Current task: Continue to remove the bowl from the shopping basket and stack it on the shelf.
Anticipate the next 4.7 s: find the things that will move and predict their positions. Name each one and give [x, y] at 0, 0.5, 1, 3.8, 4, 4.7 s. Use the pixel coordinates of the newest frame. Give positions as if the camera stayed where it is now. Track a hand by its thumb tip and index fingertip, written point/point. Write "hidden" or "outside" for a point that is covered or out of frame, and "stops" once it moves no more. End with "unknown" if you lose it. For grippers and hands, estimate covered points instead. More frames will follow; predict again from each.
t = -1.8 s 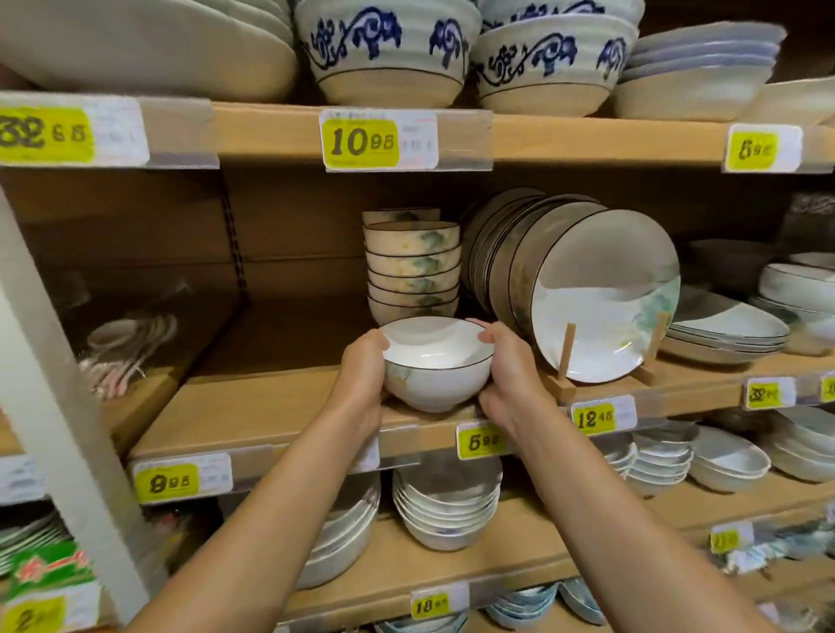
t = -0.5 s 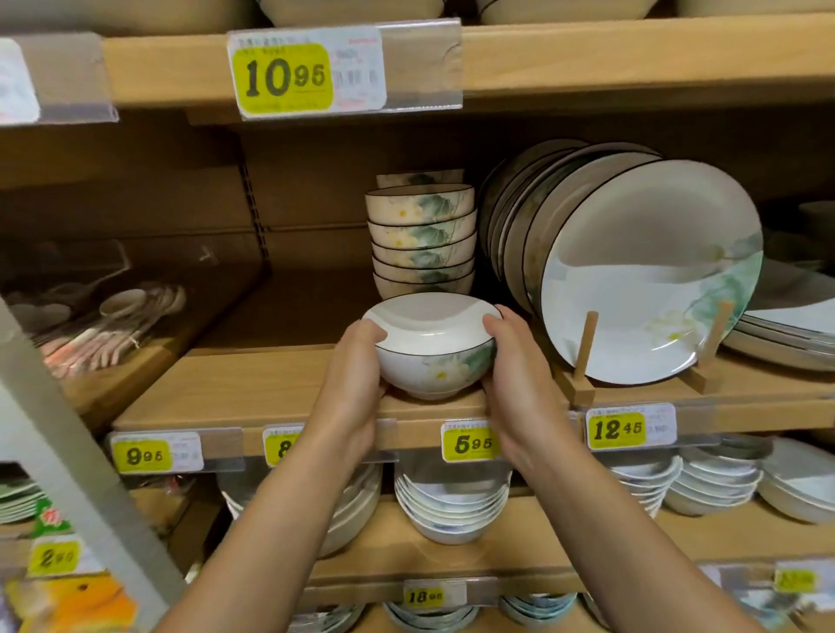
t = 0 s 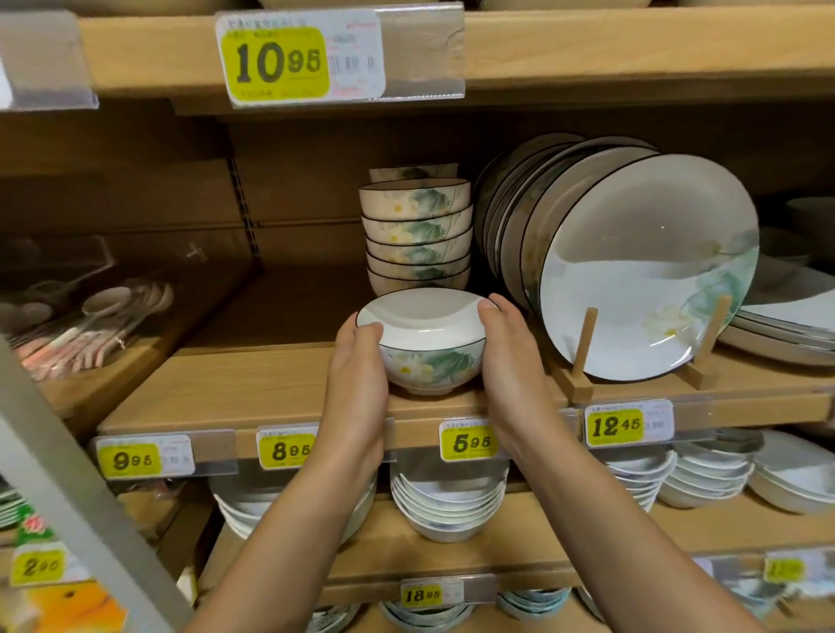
left hand: [378, 327]/[390, 303] [367, 316]/[389, 313] [37, 525]/[153, 489] outside outside outside
right hand: [489, 303]/[489, 285] [484, 296]/[500, 280] [430, 448]/[392, 370] outside outside outside

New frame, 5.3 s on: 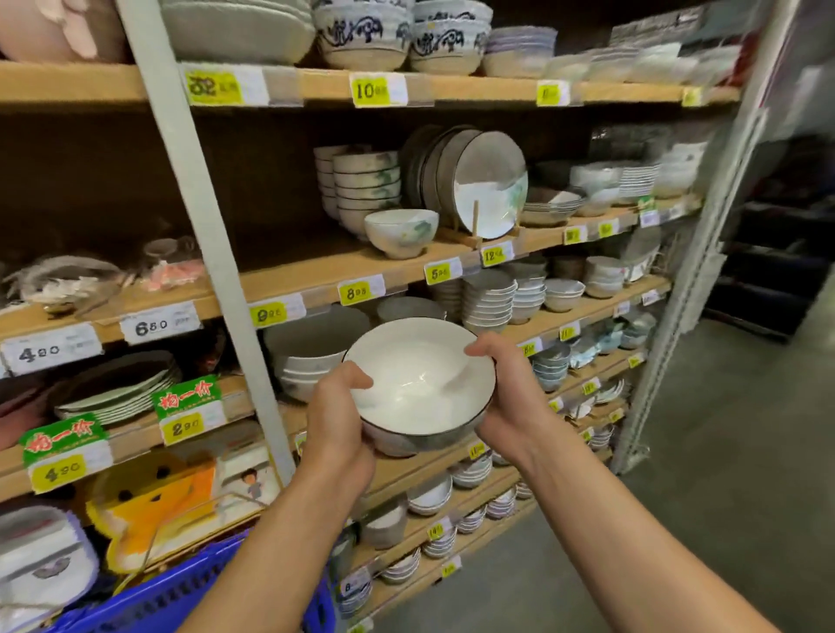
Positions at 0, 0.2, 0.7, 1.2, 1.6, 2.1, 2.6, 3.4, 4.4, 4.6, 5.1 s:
white bowl with green floral pattern: [417, 385] [476, 349] [479, 259] [446, 209] [418, 196] [427, 169] [414, 177] [401, 199] [401, 213] stops
left hand: [372, 386]/[382, 358] [440, 345]/[450, 322] [446, 241]/[453, 230] [429, 183]/[421, 184] [394, 178]/[404, 173] [407, 138]/[415, 148] [385, 154]/[389, 157] [362, 176]/[372, 187] [359, 193]/[365, 202] [363, 193]/[365, 203] [353, 188]/[351, 192]
right hand: [463, 353]/[435, 337] [522, 319]/[497, 309] [510, 231]/[490, 221] [467, 184]/[449, 184] [451, 166]/[429, 165] [448, 151]/[429, 154] [451, 135]/[427, 145] [438, 152]/[415, 174] [448, 171]/[418, 193] [451, 171]/[426, 190] [475, 165]/[449, 167]

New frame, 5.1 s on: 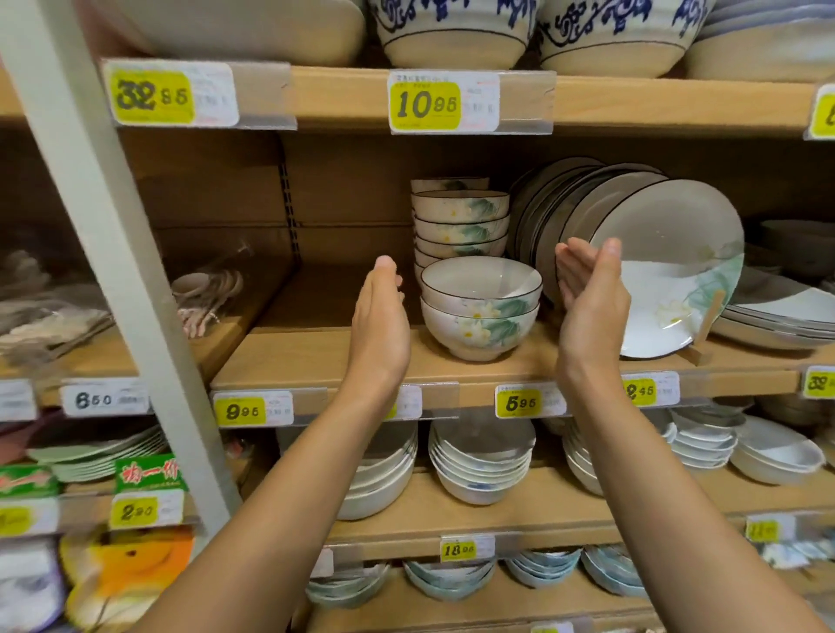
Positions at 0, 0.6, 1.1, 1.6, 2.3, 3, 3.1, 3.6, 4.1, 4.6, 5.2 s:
left hand: [379, 259]/[393, 258] outside outside outside outside outside outside outside outside outside outside
right hand: [612, 246]/[562, 240] [373, 519]/[348, 543] outside outside outside outside outside outside outside outside outside

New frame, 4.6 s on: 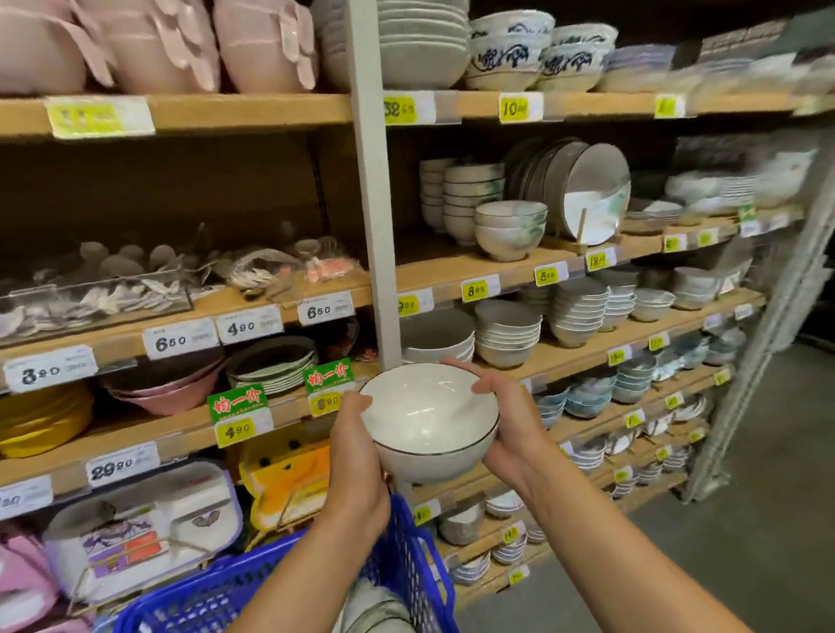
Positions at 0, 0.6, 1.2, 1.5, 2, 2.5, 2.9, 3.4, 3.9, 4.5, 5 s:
white bowl with green floral pattern: [428, 420] [664, 345] [618, 270] [596, 245] [578, 224] [580, 228] [581, 208] [537, 178] [521, 196] [519, 200] [555, 188]
left hand: [368, 399]/[390, 388] [618, 318]/[632, 309] [585, 244]/[595, 239] [566, 217]/[572, 214] [560, 215]/[542, 195] [550, 201]/[560, 202] [578, 188]/[551, 187] [532, 151]/[493, 169] [499, 176]/[475, 200] [503, 180]/[486, 204] [519, 178]/[487, 180]
right hand: [471, 395]/[439, 367] [710, 312]/[680, 293] [656, 249]/[632, 241] [628, 225]/[609, 215] [602, 208]/[595, 192] [603, 203]/[564, 199] [600, 187]/[577, 189] [564, 142]/[535, 161] [555, 156]/[523, 180] [550, 168]/[522, 189] [581, 165]/[566, 154]

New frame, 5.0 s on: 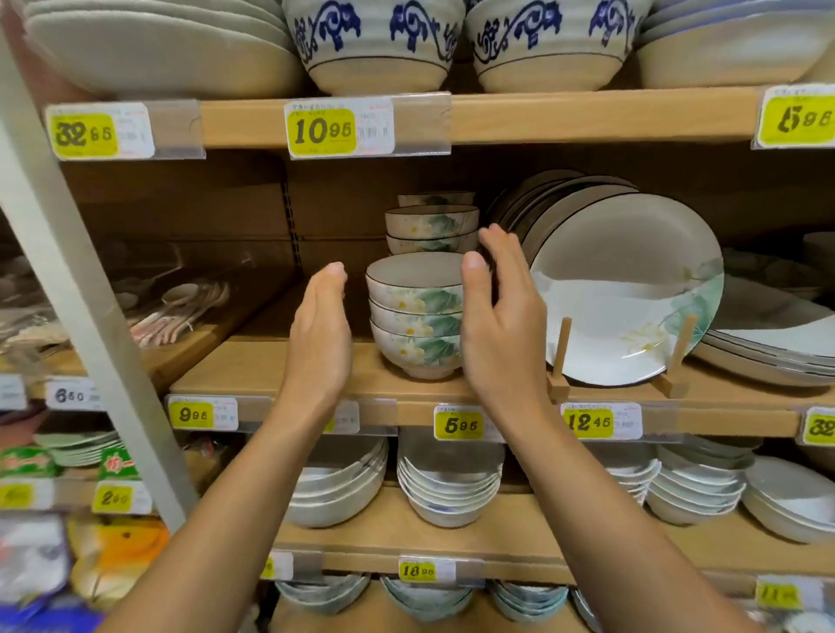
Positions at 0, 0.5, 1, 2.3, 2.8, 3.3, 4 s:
left hand: [328, 266]/[342, 254] [3, 579]/[122, 553] outside outside outside outside outside
right hand: [475, 255]/[481, 223] [296, 481]/[264, 476] outside unknown

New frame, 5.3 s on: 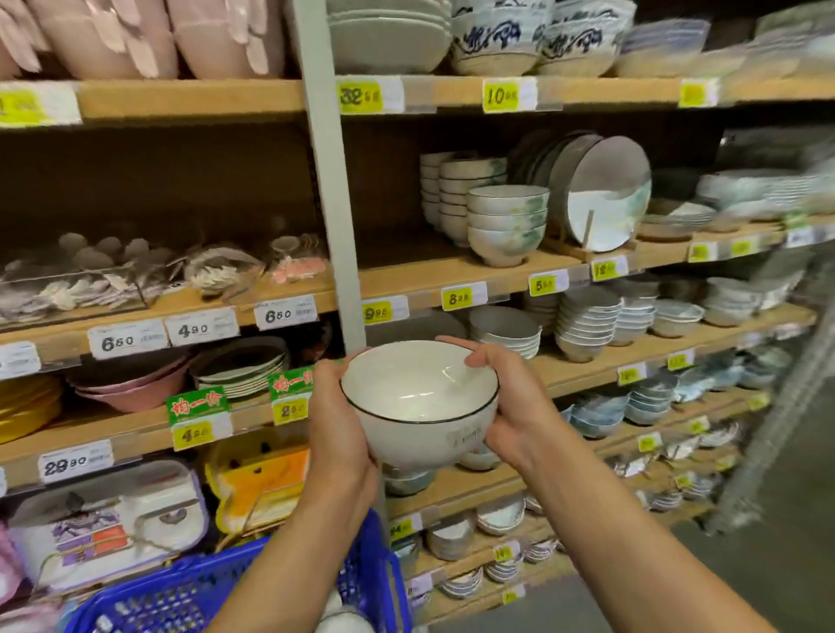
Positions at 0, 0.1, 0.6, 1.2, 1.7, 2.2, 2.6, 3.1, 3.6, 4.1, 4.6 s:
white bowl with green floral pattern: [419, 403] [480, 393] [638, 323] [593, 241] [583, 244] [585, 222] [553, 148] [520, 174] [515, 185] [516, 184] [525, 178]
left hand: [346, 358]/[385, 349] [415, 345]/[463, 344] [586, 281]/[609, 276] [584, 220]/[558, 213] [552, 219]/[562, 215] [570, 191]/[553, 191] [542, 115]/[519, 126] [495, 152]/[492, 175] [488, 164]/[484, 189] [495, 167]/[489, 194] [500, 166]/[502, 174]
right hand: [465, 368]/[437, 342] [524, 358]/[494, 332] [684, 295]/[649, 274] [627, 223]/[610, 205] [609, 216]/[569, 210] [618, 187]/[585, 198] [584, 115]/[562, 116] [547, 149]/[534, 172] [545, 163]/[519, 181] [544, 166]/[527, 182] [558, 159]/[550, 153]

